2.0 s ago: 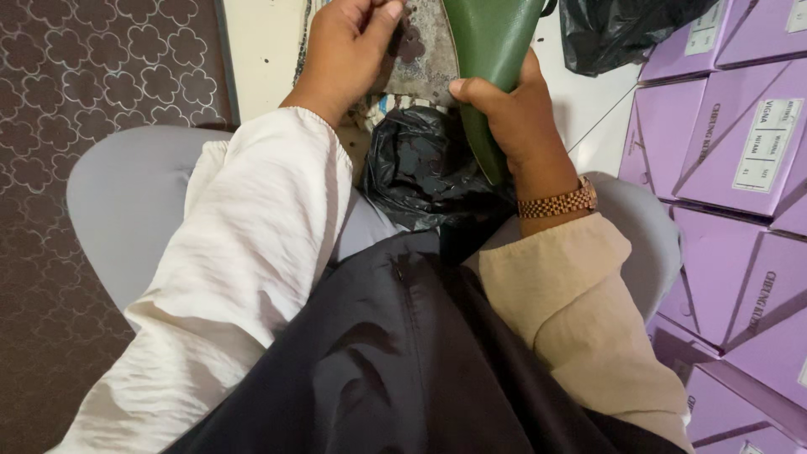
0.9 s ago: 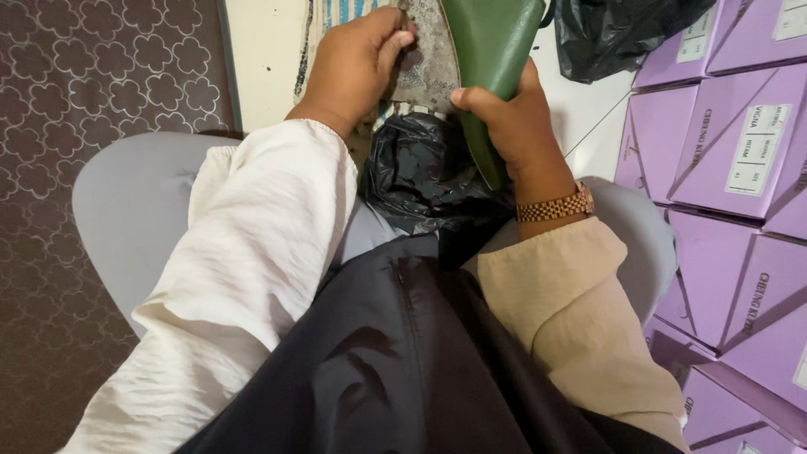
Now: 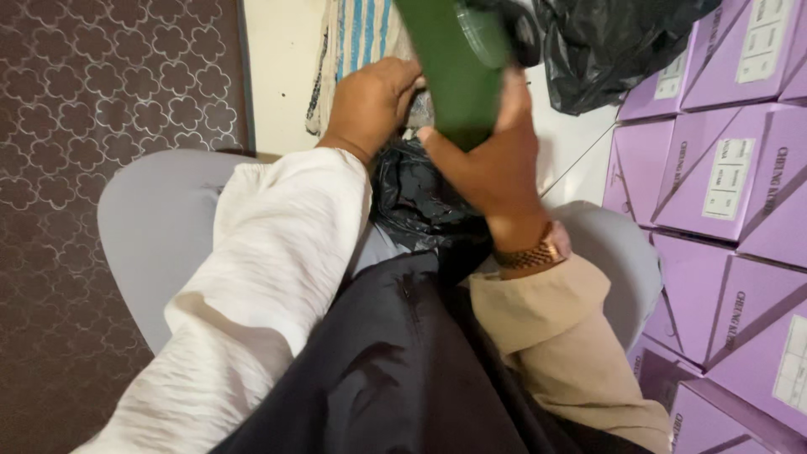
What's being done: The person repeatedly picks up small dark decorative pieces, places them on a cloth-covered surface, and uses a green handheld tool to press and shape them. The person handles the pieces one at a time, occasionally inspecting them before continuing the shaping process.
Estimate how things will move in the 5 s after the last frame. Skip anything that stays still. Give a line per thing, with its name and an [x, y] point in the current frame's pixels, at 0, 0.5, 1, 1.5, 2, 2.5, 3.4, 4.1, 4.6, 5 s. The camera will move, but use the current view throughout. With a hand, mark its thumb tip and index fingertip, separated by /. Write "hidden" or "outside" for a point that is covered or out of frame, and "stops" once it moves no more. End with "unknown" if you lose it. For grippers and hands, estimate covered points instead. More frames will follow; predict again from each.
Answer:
green plastic shoe last: [462, 76] [547, 40] [492, 21] [524, 59] [535, 103] [546, 86] stops
thin metal punch: [425, 64] [431, 64] [431, 65] [412, 54] [383, 36] [456, 86] [482, 89] [458, 112] stops
dark brown flower-shaped piece: [411, 87] [411, 87] [411, 87] [411, 87] [411, 87] [416, 81] [424, 71] [453, 72] stops
left hand: [416, 81]/[419, 74] [422, 80]/[424, 70] [418, 80]/[419, 75] [412, 74]/[408, 61] [392, 53]/[396, 46] [445, 100]/[446, 85] [406, 70]/[415, 53] [434, 80]/[441, 65] [438, 87]/[446, 81] [432, 73]/[443, 76]
right hand: [428, 133]/[508, 61] [446, 112]/[522, 41] [448, 92]/[548, 5] [482, 112]/[546, 66] [507, 136]/[563, 95] [451, 97]/[461, 67] [506, 68]/[492, 71] [459, 84]/[453, 82] [462, 87]/[456, 98] [468, 80]/[465, 94]

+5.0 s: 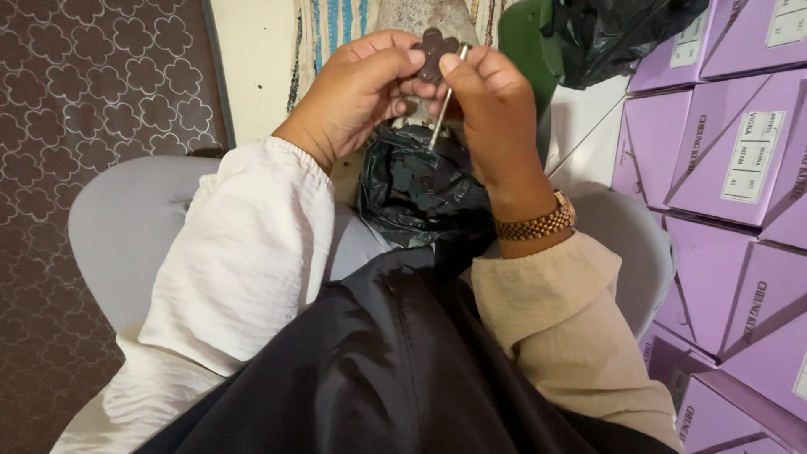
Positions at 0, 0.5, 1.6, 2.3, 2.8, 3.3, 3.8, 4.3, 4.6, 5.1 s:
thin metal punch: [448, 98] [479, 81] [501, 66] [498, 67] [468, 80] [474, 77] [474, 60] [504, 42] [467, 48] [437, 61]
dark brown flower-shaped piece: [434, 54] [437, 40] [445, 50] [445, 50] [436, 48] [449, 42] [442, 47] [417, 58] [405, 60] [402, 67]
left hand: [412, 53]/[425, 56] [423, 53]/[432, 54] [426, 52]/[437, 57] [429, 52]/[439, 59] [426, 49]/[431, 64] [437, 61]/[441, 55] [434, 58]/[439, 58] [411, 60]/[409, 49] [399, 63]/[393, 56] [392, 71]/[382, 68]
right hand: [453, 59]/[451, 75] [445, 62]/[449, 49] [472, 57]/[469, 39] [455, 55]/[458, 44] [439, 68]/[446, 54] [450, 64]/[459, 54] [451, 63]/[454, 60] [520, 21]/[502, 32] [466, 48]/[467, 34] [441, 62]/[442, 49]

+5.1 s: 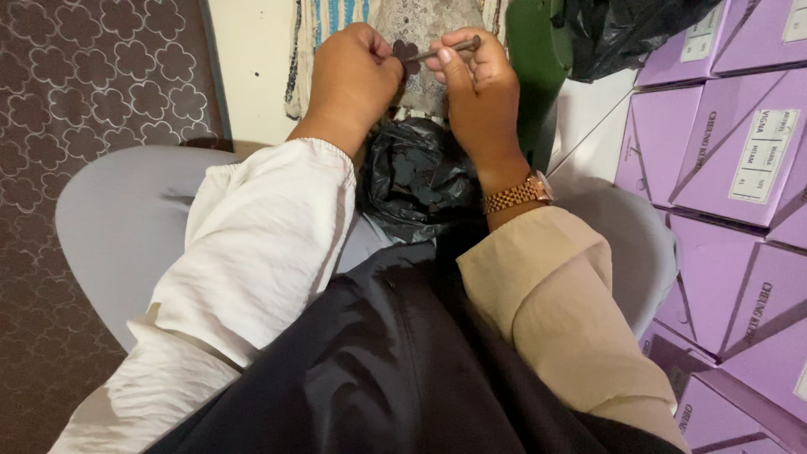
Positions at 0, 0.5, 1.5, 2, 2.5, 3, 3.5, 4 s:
green plastic shoe last: [538, 66] [538, 66] [538, 66] [538, 66] [532, 75] [545, 71] [434, 31] [456, 26]
thin metal punch: [441, 52] [436, 51] [424, 51] [419, 56] [411, 40] stops
left hand: [394, 61]/[384, 57] [392, 64]/[373, 56] [365, 50]/[345, 38] [414, 56]/[411, 38] [417, 56]/[399, 51] [416, 55]/[400, 49] [413, 55]/[405, 48] [421, 51]/[406, 46]
right hand: [446, 53]/[447, 39] [438, 55]/[438, 44] [418, 54]/[422, 46] [411, 59]/[421, 39] [505, 116]/[564, 58] [511, 95]/[534, 82] [407, 92]/[473, 20] [424, 89]/[489, 38]

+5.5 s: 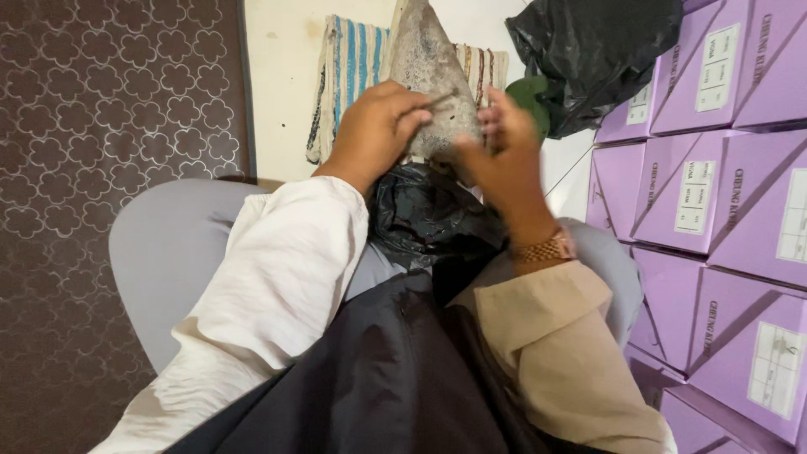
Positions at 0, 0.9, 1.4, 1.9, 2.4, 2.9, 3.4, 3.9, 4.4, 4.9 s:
thin metal punch: [435, 101] [477, 122] [489, 120] [499, 119] [480, 137] [475, 113] [473, 125] [530, 108] [519, 110] [489, 118]
dark brown flower-shaped piece: hidden [438, 114] [447, 111] [447, 108] [450, 106] [449, 105] [444, 119] [448, 108] [454, 101] [447, 112]
left hand: [425, 121]/[428, 105] [429, 116]/[430, 101] [435, 113]/[439, 115] [435, 113]/[443, 114] [438, 115]/[442, 113] [446, 123]/[448, 112] [437, 123]/[436, 119] [435, 117]/[439, 100] [439, 110]/[438, 94] [441, 116]/[445, 120]
right hand: [463, 144]/[488, 98] [453, 126]/[446, 119] [459, 116]/[450, 113] [457, 114]/[470, 105] [450, 124]/[459, 119] [457, 115]/[456, 119] [456, 124]/[453, 135] [505, 107]/[507, 109] [484, 114]/[487, 90] [454, 125]/[449, 124]

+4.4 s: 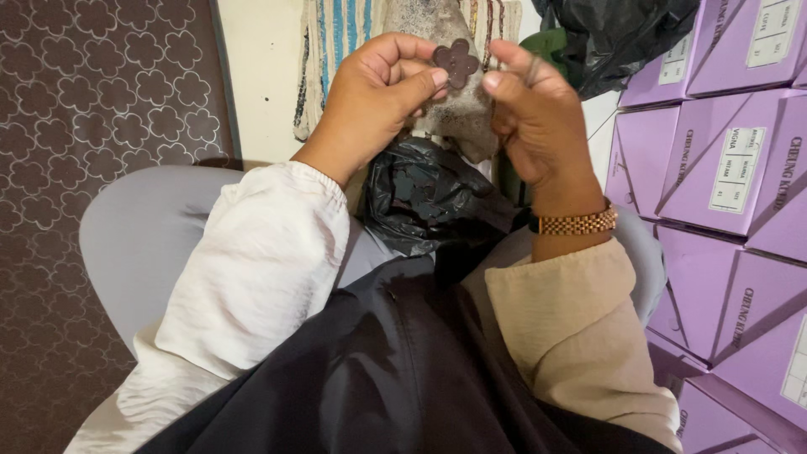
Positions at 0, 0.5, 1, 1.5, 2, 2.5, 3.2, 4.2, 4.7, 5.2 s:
thin metal punch: [532, 72] [497, 83] [497, 83] [499, 83] [569, 48] [589, 48] [615, 47] [470, 193] [482, 177] [498, 156]
dark brown flower-shaped piece: [455, 63] [447, 77] [445, 76] [451, 72] [376, 15] outside hidden hidden hidden hidden
dark brown flower-shaped piece: hidden hidden hidden hidden hidden hidden hidden [450, 196] [442, 162] [446, 138]
left hand: [437, 75]/[437, 56] [440, 82]/[445, 87] [429, 82]/[441, 74] [438, 85]/[440, 63] [363, 20]/[363, 11] outside outside [431, 200]/[433, 194] [431, 159]/[436, 152] [433, 140]/[433, 130]
right hand: [491, 78]/[494, 48] [456, 93]/[450, 92] [461, 87]/[460, 99] [460, 82]/[452, 82] [538, 40]/[539, 38] [517, 47]/[512, 39] [588, 42]/[582, 45] [465, 204]/[464, 178] [450, 184]/[451, 170] [468, 155]/[469, 142]

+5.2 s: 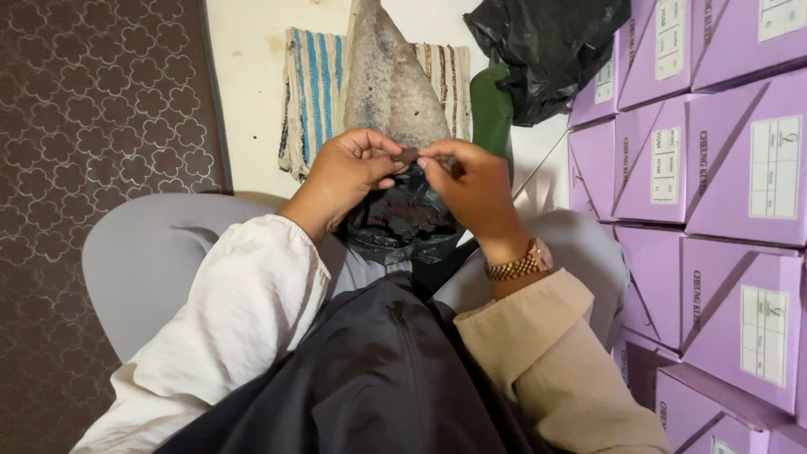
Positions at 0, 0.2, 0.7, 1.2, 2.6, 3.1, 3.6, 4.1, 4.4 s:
thin metal punch: [454, 168] [444, 174] [455, 146] [445, 147] [444, 115] [432, 107] [418, 105] [431, 101] [402, 107]
dark brown flower-shaped piece: [407, 156] [406, 148] [410, 143] [404, 141] [423, 118] [394, 110] [385, 106] [404, 101] [374, 109]
left hand: [396, 160]/[397, 151] [384, 145]/[395, 137] [391, 150]/[394, 115] [390, 147]/[391, 118] [368, 126]/[368, 105] [386, 118]/[386, 116] [378, 118]/[378, 106] [353, 113]/[351, 91] [350, 116]/[342, 94]
right hand: [427, 169]/[427, 158] [421, 162]/[420, 152] [422, 147]/[418, 143] [413, 148]/[418, 141] [423, 119]/[426, 105] [406, 112]/[401, 101] [394, 108]/[396, 94] [410, 102]/[407, 89] [376, 109]/[382, 92]

